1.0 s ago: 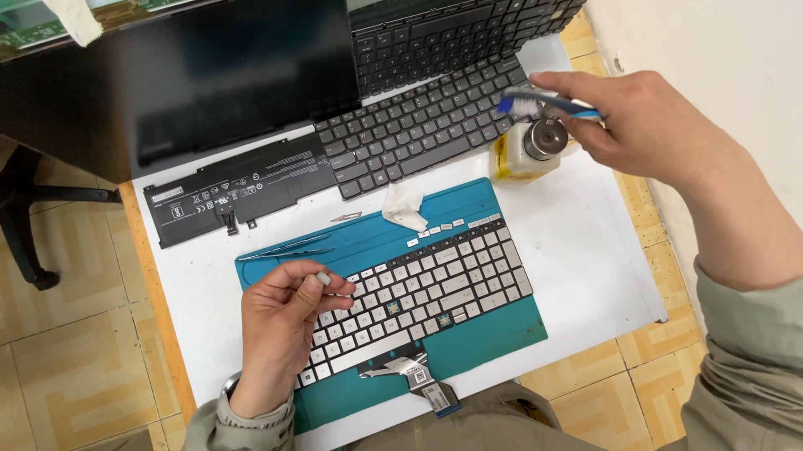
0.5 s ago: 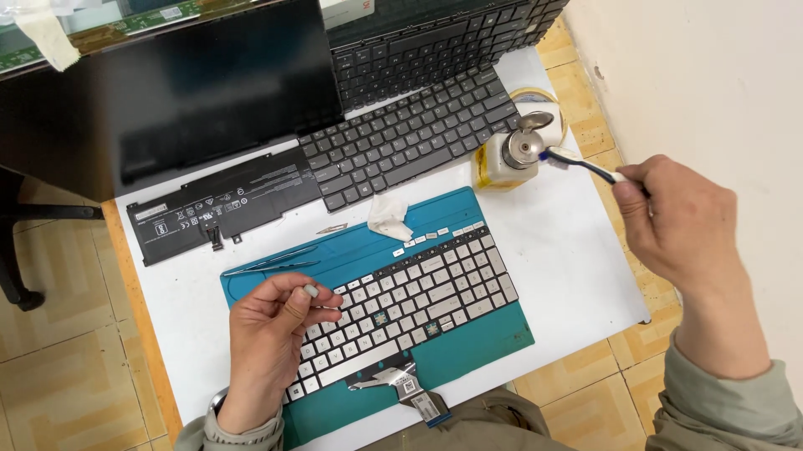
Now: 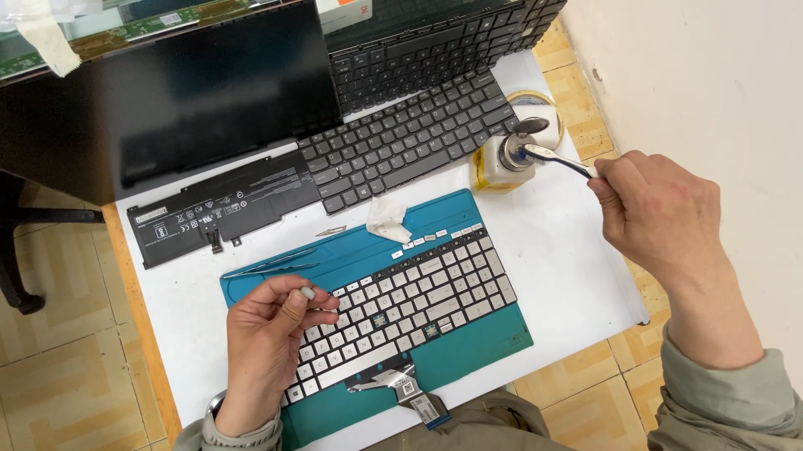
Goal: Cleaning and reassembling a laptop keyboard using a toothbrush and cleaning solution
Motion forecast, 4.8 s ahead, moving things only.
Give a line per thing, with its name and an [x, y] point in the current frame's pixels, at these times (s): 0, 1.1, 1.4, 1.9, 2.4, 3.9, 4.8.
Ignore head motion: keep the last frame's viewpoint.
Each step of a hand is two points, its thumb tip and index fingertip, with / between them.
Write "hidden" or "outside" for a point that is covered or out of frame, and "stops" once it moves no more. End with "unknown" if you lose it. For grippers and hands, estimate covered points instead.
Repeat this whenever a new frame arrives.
blue and white toothbrush: [595, 175] [590, 173] [599, 168] [601, 171] [577, 138] [338, 273] [343, 269]
small silver keycap: [307, 293] [308, 292] [308, 294] [308, 292] [311, 291] [339, 291] [339, 292]
bottle's metal flip lid with blue sticker: [532, 125] [532, 125] [532, 125] [532, 125] [529, 145] [519, 144] [519, 144]
left hand: [304, 292]/[312, 288] [304, 294]/[312, 288] [304, 295]/[310, 287] [305, 293]/[313, 288] [308, 292]/[315, 287] [337, 291]/[344, 287] [337, 292]/[342, 288]
right hand: [605, 169]/[607, 176] [607, 165]/[606, 175] [612, 165]/[616, 170] [614, 172]/[617, 173] [595, 134]/[567, 141] [398, 267]/[397, 265] [397, 267]/[399, 264]

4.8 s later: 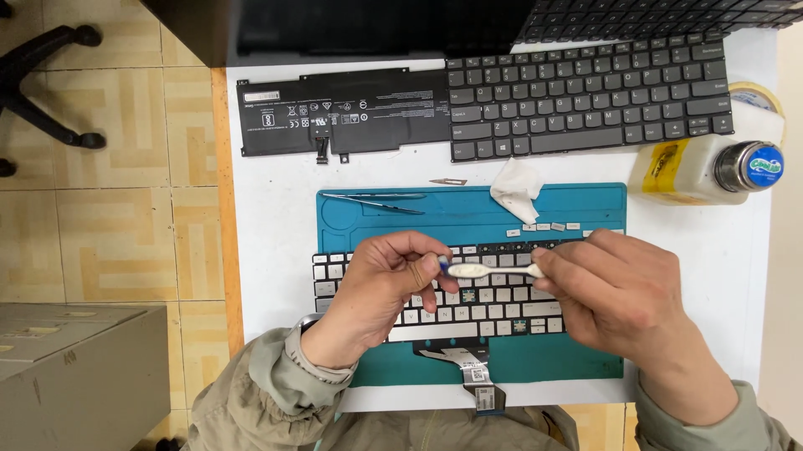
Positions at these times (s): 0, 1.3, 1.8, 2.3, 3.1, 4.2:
blue and white toothbrush: [528, 269] [532, 264] [545, 261] [703, 276] [717, 305] [717, 305]
small silver keycap: [443, 261] [451, 258] [454, 258] [451, 252] [470, 260] [478, 226]
left hand: [441, 260]/[447, 257] [444, 261]/[456, 241] [449, 262]/[458, 243] [434, 256]/[448, 236] [418, 258]/[438, 233] [374, 243]/[412, 200]
right hand: [541, 266]/[540, 262] [549, 257]/[544, 255] [560, 260]/[558, 254] [705, 279]/[711, 277] [476, 268]/[483, 257] [485, 232]/[485, 228]

